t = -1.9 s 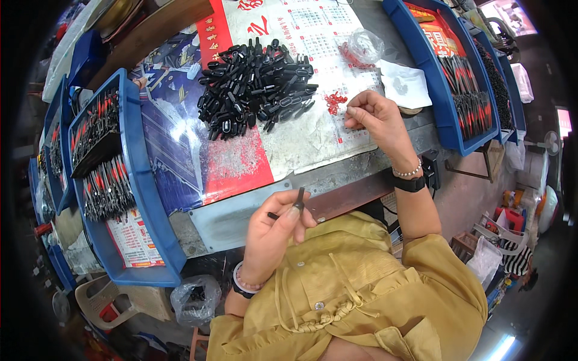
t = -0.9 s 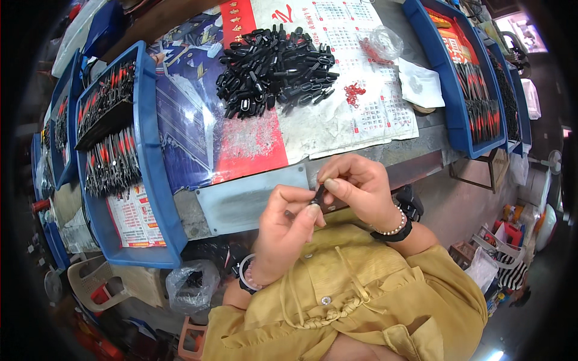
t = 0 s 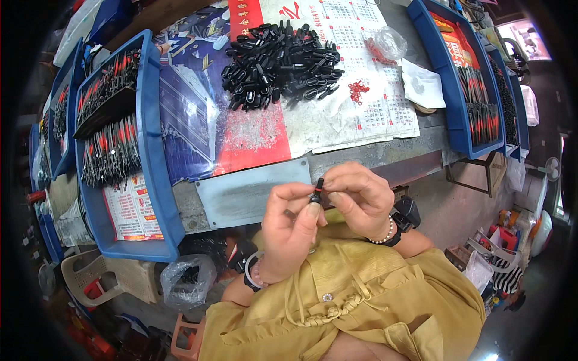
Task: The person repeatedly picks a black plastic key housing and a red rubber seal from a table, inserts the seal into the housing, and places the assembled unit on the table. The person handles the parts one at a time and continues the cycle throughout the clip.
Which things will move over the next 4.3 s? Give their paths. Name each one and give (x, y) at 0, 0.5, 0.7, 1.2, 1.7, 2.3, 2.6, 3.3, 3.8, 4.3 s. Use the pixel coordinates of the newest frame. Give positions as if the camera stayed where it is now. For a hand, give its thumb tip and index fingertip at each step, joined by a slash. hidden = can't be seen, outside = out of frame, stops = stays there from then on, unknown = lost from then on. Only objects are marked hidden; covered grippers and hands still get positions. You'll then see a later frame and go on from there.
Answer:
black plastic key housing: (280, 197) (274, 190) (263, 180) (260, 163) (289, 180) (292, 176) (288, 178) (294, 188) (295, 196) hidden
black plastic key housing: (317, 192) (301, 178) (283, 174) hidden hidden hidden hidden hidden hidden hidden
black plastic key housing: hidden hidden hidden (306, 133) (323, 158) (312, 170) (312, 178) (324, 176) (323, 181) (324, 185)
small red rubber seal: hidden hidden hidden hidden hidden hidden hidden (328, 164) (327, 171) (327, 177)
left hand: (314, 206)/(307, 188) (292, 182)/(295, 165) (275, 171)/(287, 159) (280, 150)/(283, 138) (319, 171)/(311, 156) (309, 177)/(316, 170) (301, 176)/(310, 168) (316, 182)/(314, 176) (317, 187)/(314, 175) (318, 195)/(314, 182)
right hand: (331, 191)/(331, 183) (321, 155)/(318, 149) (307, 112)/(302, 105) (308, 134)/(301, 128) (334, 141)/(323, 145) (365, 110)/(367, 107) (362, 103)/(365, 100) (332, 153)/(324, 152) (339, 173)/(329, 165) (325, 192)/(333, 183)

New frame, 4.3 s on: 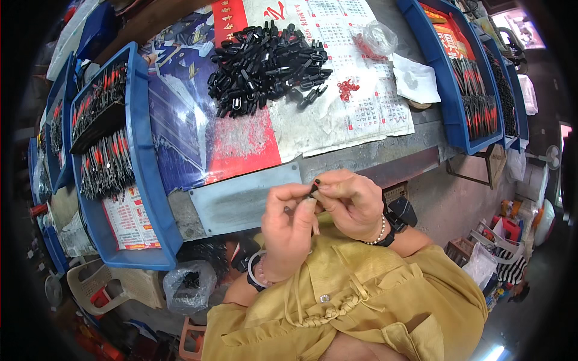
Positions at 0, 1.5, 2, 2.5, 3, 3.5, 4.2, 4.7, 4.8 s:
black plastic key housing: hidden (269, 206) (272, 189) (268, 196) (264, 203) (260, 200) (279, 205) stops
black plastic key housing: (313, 190) (296, 196) (294, 189) (287, 185) hidden hidden hidden hidden hidden
black plastic key housing: (310, 98) (310, 98) (310, 98) (310, 98) (309, 101) (306, 166) (306, 180) stops
small red rubber seal: (317, 182) (297, 195) hidden hidden hidden hidden hidden hidden hidden
left hand: (308, 201)/(304, 187) (280, 195)/(285, 193) (278, 177)/(289, 164) (274, 171)/(288, 155) (250, 173)/(267, 170) (275, 175)/(290, 161) (308, 189)/(309, 174) (300, 189)/(308, 177) (302, 190)/(309, 177)
right hand: (316, 197)/(323, 189) (307, 205)/(304, 195) (304, 170)/(297, 164) (293, 175)/(293, 176) (330, 104)/(326, 101) (312, 151)/(303, 155) (345, 134)/(344, 130) (354, 100)/(359, 98) (351, 100)/(356, 99)

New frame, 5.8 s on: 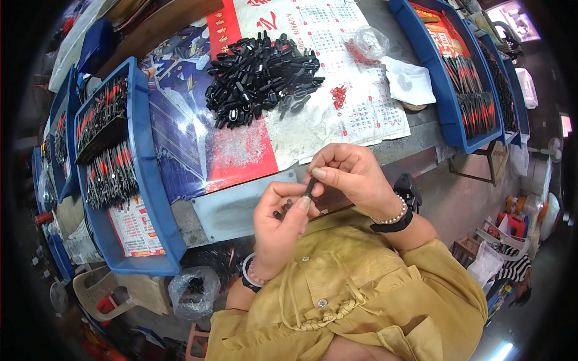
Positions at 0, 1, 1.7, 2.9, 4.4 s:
small red rubber seal: (312, 175) (306, 192) (302, 194) hidden hidden
left hand: (304, 198)/(303, 189) (302, 209)/(293, 193) (292, 201)/(297, 184) (302, 200)/(302, 193) (293, 203)/(293, 193)
right hand: (318, 171)/(311, 170) (317, 197)/(315, 188) (319, 187)/(317, 181) (329, 159)/(322, 158) (313, 181)/(306, 176)

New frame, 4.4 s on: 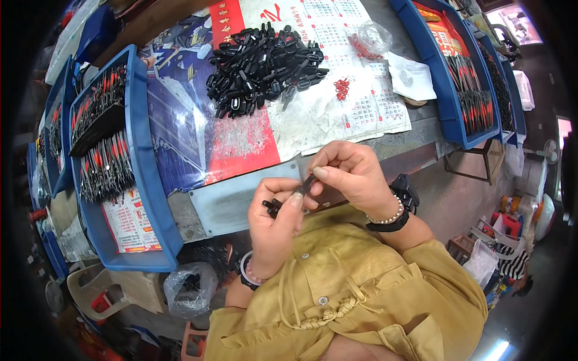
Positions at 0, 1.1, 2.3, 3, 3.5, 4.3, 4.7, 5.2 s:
black plastic key housing: (270, 207) (281, 220) (268, 207) (274, 212) (270, 199) (264, 209) (257, 216) (253, 202)
black plastic key housing: hidden hidden hidden hidden hidden (256, 86) (284, 102) (294, 172)
small red rubber seal: (312, 174) (308, 186) (298, 188) (298, 186) (298, 185) hidden hidden hidden
left hand: (296, 195)/(296, 184) (307, 209)/(300, 188) (284, 195)/(290, 183) (297, 198)/(285, 173) (289, 189)/(294, 164) (254, 185)/(269, 177) (259, 187)/(266, 185) (277, 191)/(279, 175)
right hand: (317, 171)/(310, 167) (314, 197)/(317, 188) (316, 178)/(306, 172) (301, 182)/(292, 179) (304, 165)/(296, 167) (344, 249)/(362, 254) (302, 107)/(294, 101) (299, 174)/(292, 164)

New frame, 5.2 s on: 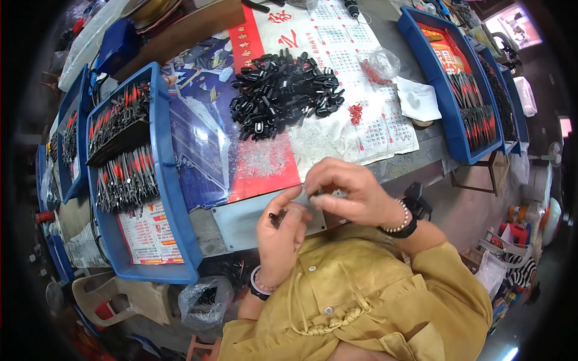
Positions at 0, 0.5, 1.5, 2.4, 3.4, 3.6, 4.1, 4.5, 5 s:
black plastic key housing: (275, 219) (293, 217) (299, 220) (302, 236) (293, 236) (293, 236) (276, 221) (277, 222) (296, 226)
black plastic key housing: (318, 192) (323, 201) (330, 200) (324, 213) (312, 212) (312, 212) (294, 209) hidden hidden
black plastic key housing: hidden hidden hidden (324, 112) (324, 112) (324, 112) (324, 112) (323, 114) (324, 212)
small red rubber seal: hidden hidden hidden (328, 205) (315, 213) (315, 214) hidden hidden hidden
left hand: (298, 209)/(299, 195) (317, 210)/(316, 208) (323, 210)/(322, 199) (325, 224)/(317, 202) (315, 223)/(305, 212) (314, 222)/(303, 214) (287, 213)/(302, 199) (290, 217)/(297, 217) (320, 216)/(316, 206)
right hand: (320, 194)/(313, 185) (356, 153)/(354, 145) (341, 174)/(336, 172) (333, 211)/(332, 204) (327, 217)/(325, 211) (325, 222)/(324, 215) (333, 128)/(328, 120) (329, 116)/(331, 112) (324, 208)/(323, 205)

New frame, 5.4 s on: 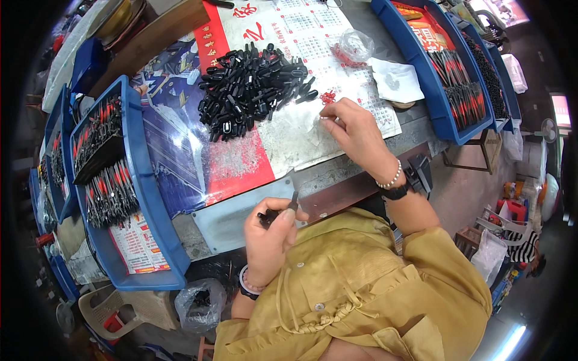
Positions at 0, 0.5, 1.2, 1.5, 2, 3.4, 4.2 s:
black plastic key housing: (267, 218) (264, 219) (267, 227) (268, 231) (278, 235) (272, 236) (271, 234)
left hand: (290, 210)/(293, 206) (285, 213)/(288, 204) (290, 217)/(288, 208) (289, 217)/(287, 209) (298, 222)/(290, 202) (291, 222)/(281, 203) (290, 221)/(280, 203)
right hand: (327, 122)/(329, 117) (325, 137)/(328, 138) (296, 187)/(291, 186) (303, 192)/(296, 191) (305, 209)/(303, 200) (296, 216)/(296, 200) (295, 213)/(296, 197)

